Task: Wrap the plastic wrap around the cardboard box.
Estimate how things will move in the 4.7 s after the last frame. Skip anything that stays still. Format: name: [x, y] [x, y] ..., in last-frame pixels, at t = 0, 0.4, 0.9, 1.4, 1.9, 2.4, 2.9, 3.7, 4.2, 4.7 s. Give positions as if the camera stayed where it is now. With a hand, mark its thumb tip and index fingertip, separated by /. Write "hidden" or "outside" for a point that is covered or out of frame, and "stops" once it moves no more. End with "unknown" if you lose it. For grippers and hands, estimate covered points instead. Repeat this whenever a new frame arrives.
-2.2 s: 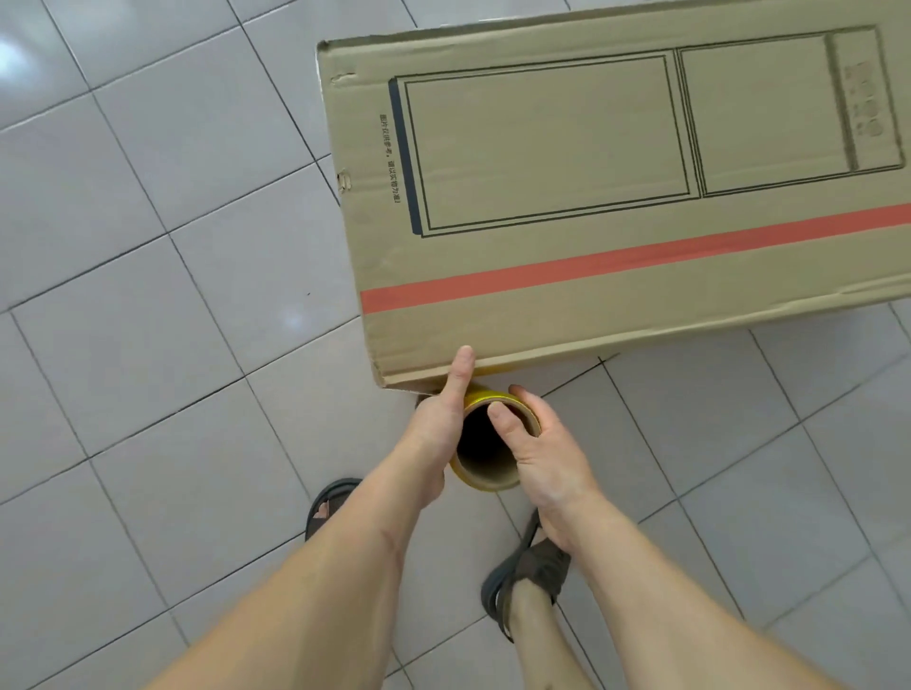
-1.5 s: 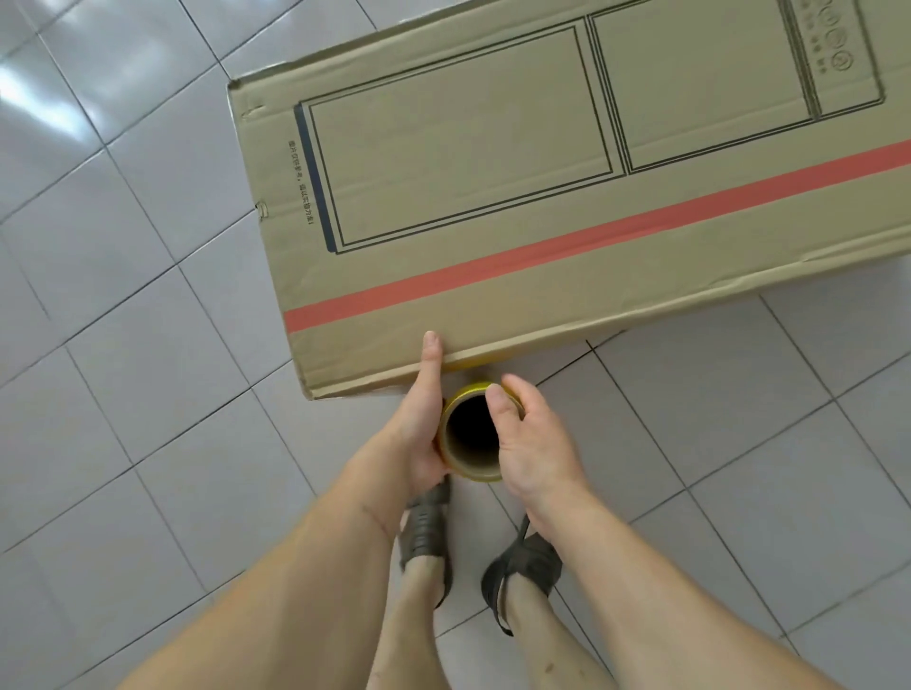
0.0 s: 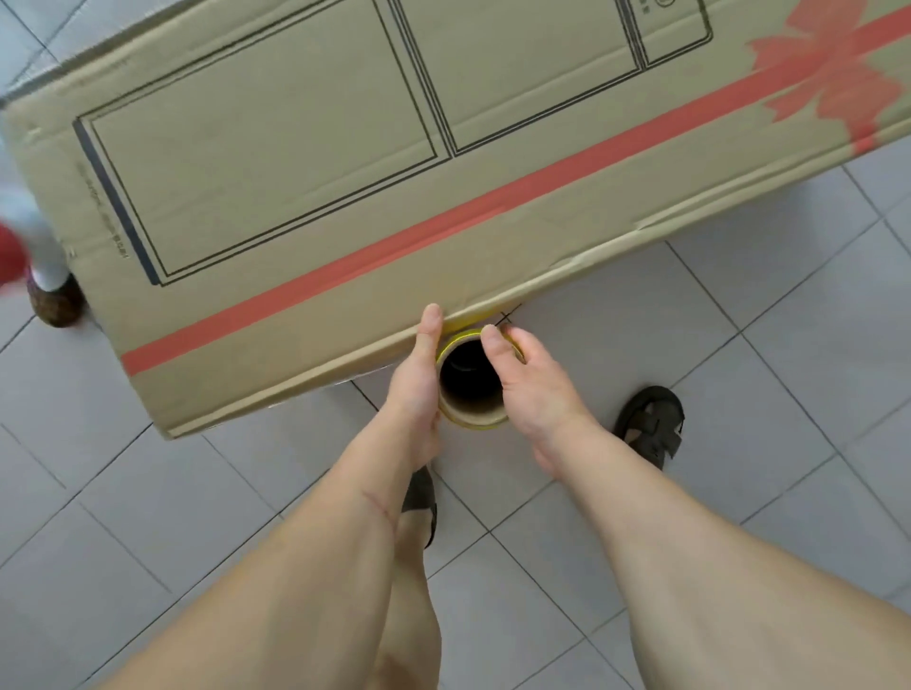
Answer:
yellow roll of plastic wrap: [475, 376] [511, 367] [540, 357] [579, 342] [641, 321] [687, 307] [724, 282] [788, 257] [844, 233] [905, 214]
left hand: [437, 302]/[474, 351] [480, 282]/[502, 341] [522, 260]/[513, 325] [546, 252]/[562, 308] [606, 226]/[626, 294] [633, 215]/[670, 287] [687, 192]/[700, 264] [780, 155]/[747, 238] [832, 133]/[807, 221] [881, 105]/[875, 199]
right hand: [485, 323]/[494, 321] [527, 313]/[523, 310] [559, 296]/[561, 310] [601, 277]/[594, 288] [681, 240]/[641, 270] [742, 225]/[691, 258] [774, 205]/[722, 230] [832, 175]/[786, 202] [908, 150]/[839, 184] outside/[887, 165]

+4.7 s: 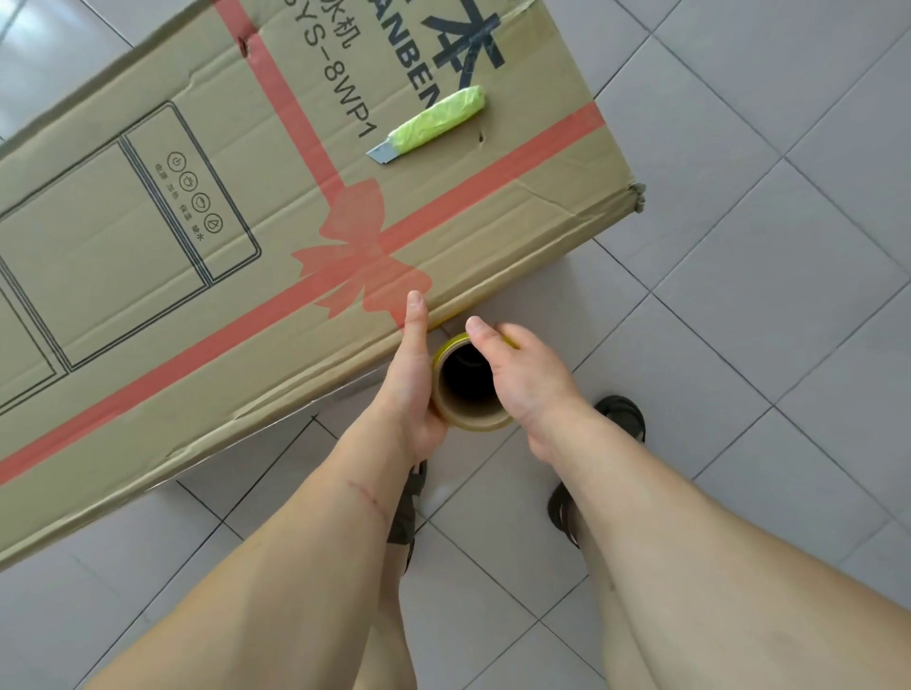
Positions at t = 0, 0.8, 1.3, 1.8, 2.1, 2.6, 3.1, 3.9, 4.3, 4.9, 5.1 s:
yellow roll of plastic wrap: [474, 378] [552, 334] [586, 315] [613, 304] [638, 291] [694, 263] [711, 227] [718, 160] [688, 132] [663, 109] [652, 108]
left hand: [419, 292]/[483, 350] [500, 250]/[545, 306] [530, 233]/[573, 297] [542, 214]/[606, 283] [587, 190]/[620, 262] [584, 186]/[670, 247] [585, 176]/[636, 223] [603, 117]/[659, 172] [586, 135]/[624, 181] [576, 145]/[595, 166] [565, 144]/[581, 227]
right hand: [465, 314]/[476, 323] [556, 261]/[550, 271] [599, 247]/[585, 267] [613, 231]/[613, 240] [632, 216]/[627, 230] [674, 208]/[656, 206] [683, 167]/[671, 169] [667, 125]/[659, 123] [644, 109]/[619, 94] [599, 115]/[581, 113] [583, 121]/[584, 118]

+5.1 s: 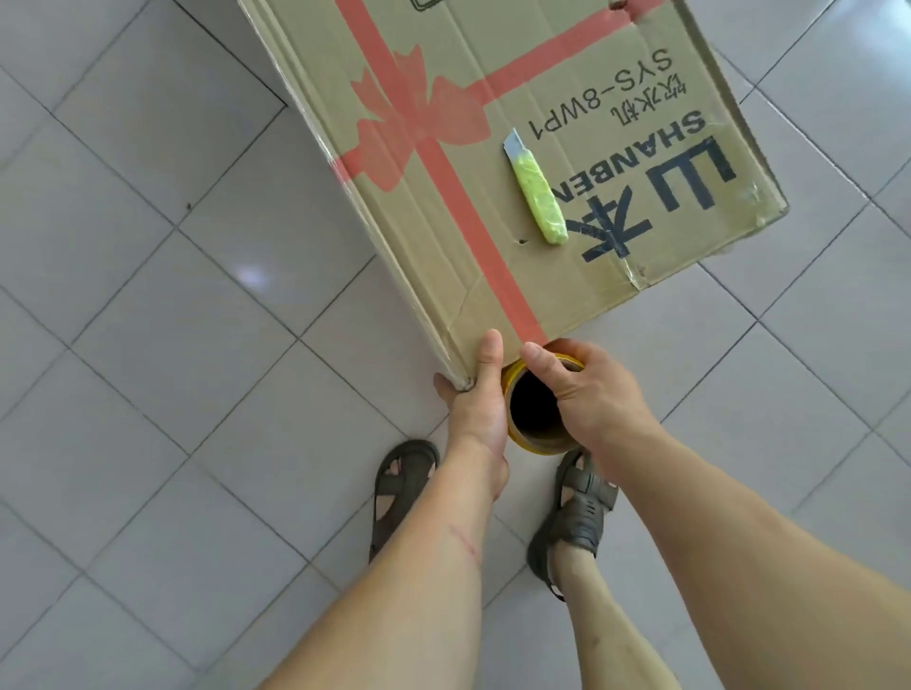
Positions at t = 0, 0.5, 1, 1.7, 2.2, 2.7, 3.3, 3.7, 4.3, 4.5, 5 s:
yellow roll of plastic wrap: [542, 403] [549, 398] [532, 402] [526, 407] [561, 412] [596, 384] [638, 367] [673, 357] [707, 333] [722, 331] [764, 318]
left hand: [506, 317]/[458, 362] [427, 336]/[473, 327] [409, 342]/[449, 339] [409, 335]/[459, 343] [520, 319]/[558, 367] [561, 287]/[581, 351] [596, 264]/[623, 345] [611, 265]/[648, 338] [714, 223]/[643, 307] [695, 220]/[663, 308] [744, 214]/[704, 302]
right hand: [526, 334]/[537, 344] [526, 330]/[539, 344] [519, 339]/[531, 354] [516, 345]/[530, 355] [562, 354]/[561, 352] [602, 321]/[603, 329] [667, 300]/[641, 322] [696, 288]/[671, 299] [733, 264]/[705, 278] [751, 266]/[721, 274] [775, 252]/[746, 256]

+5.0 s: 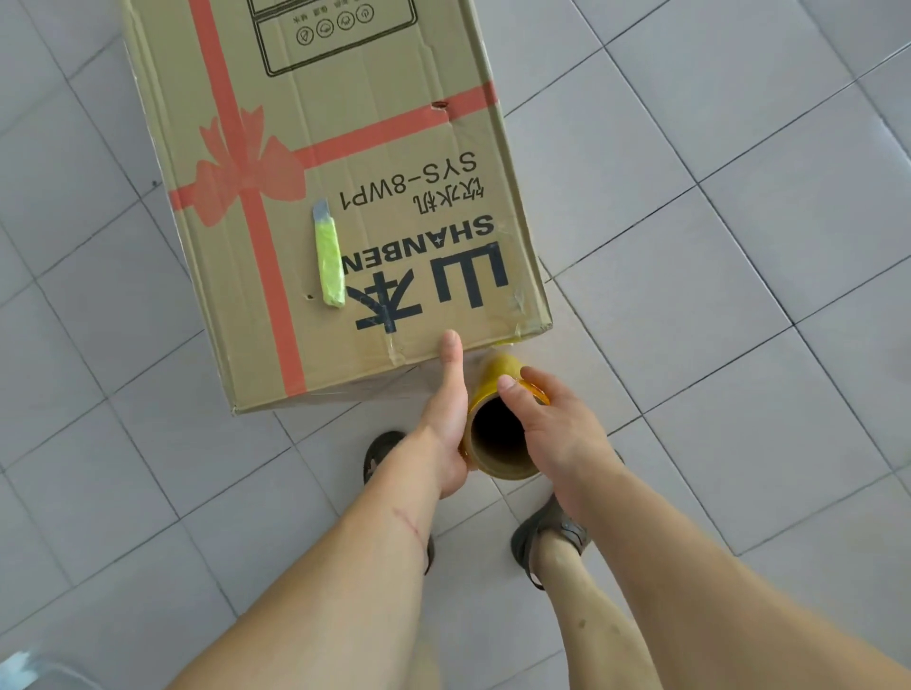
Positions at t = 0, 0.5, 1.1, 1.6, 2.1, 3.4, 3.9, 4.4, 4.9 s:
yellow roll of plastic wrap: [505, 424] [534, 408] [564, 392] [596, 377] [610, 346] [602, 268] [586, 249] [586, 259] [582, 266]
left hand: [463, 328]/[506, 390] [488, 309]/[533, 364] [495, 307]/[560, 357] [512, 291]/[574, 346] [509, 294]/[573, 321] [489, 308]/[512, 315] [486, 318]/[510, 303] [508, 367]/[500, 324] [490, 348]/[484, 305]
right hand: [506, 368]/[523, 360] [521, 352]/[540, 340] [563, 343]/[569, 330] [567, 334]/[582, 314] [585, 295]/[590, 294] [545, 244]/[547, 233] [526, 252]/[522, 242] [529, 252]/[533, 253] [536, 254]/[524, 257]

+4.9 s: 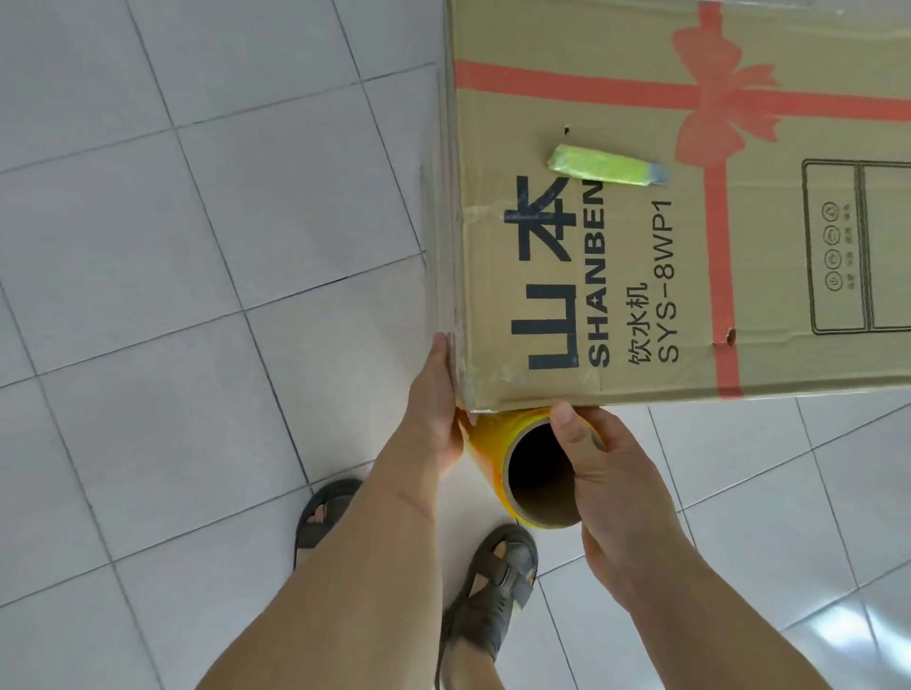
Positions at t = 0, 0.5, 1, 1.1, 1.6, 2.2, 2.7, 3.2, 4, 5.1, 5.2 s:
yellow roll of plastic wrap: [534, 461] [541, 467] [567, 475] [572, 473] [613, 477] [683, 473] [733, 470] [786, 482] [863, 467] outside outside
left hand: [441, 336]/[488, 342] [445, 367]/[507, 377] [597, 374]/[549, 386] [585, 366]/[561, 397] [607, 365]/[599, 415] [688, 360]/[651, 413] [713, 349]/[706, 408] [760, 359]/[758, 434] [842, 357]/[825, 425] outside/[879, 402] outside/[910, 410]
right hand: [567, 411]/[552, 397] [594, 420]/[563, 404] [632, 436]/[605, 420] [635, 427]/[606, 412] [679, 419]/[645, 417] [753, 416]/[702, 411] [793, 410]/[749, 404] [846, 421]/[796, 418] outside/[871, 404] outside outside

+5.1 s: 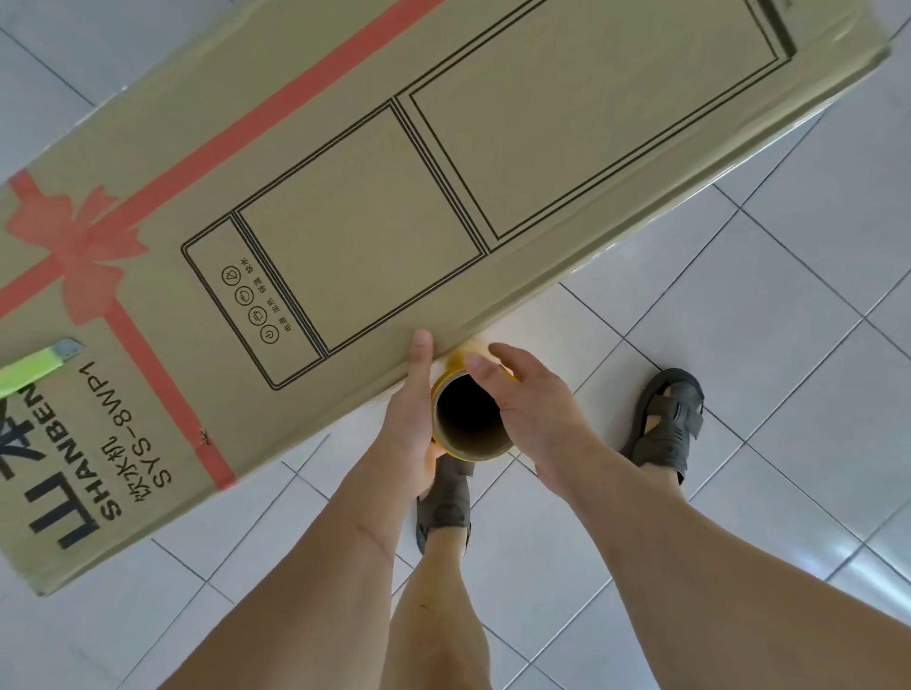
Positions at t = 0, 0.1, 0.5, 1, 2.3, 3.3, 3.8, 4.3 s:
yellow roll of plastic wrap: [473, 408] [488, 402] [525, 374] [580, 361] [682, 286] [795, 253] [827, 210] [869, 191]
left hand: [413, 322]/[470, 359] [416, 323]/[491, 357] [471, 300]/[517, 332] [505, 282]/[583, 328] [611, 203]/[658, 258] [732, 150]/[748, 235] [744, 115]/[769, 195] [780, 102]/[792, 175]
right hand: [470, 348]/[481, 341] [491, 335]/[491, 339] [527, 309]/[523, 314] [596, 289]/[578, 296] [711, 205]/[672, 222] [807, 175]/[780, 191] [853, 124]/[805, 141] [892, 106]/[846, 125]

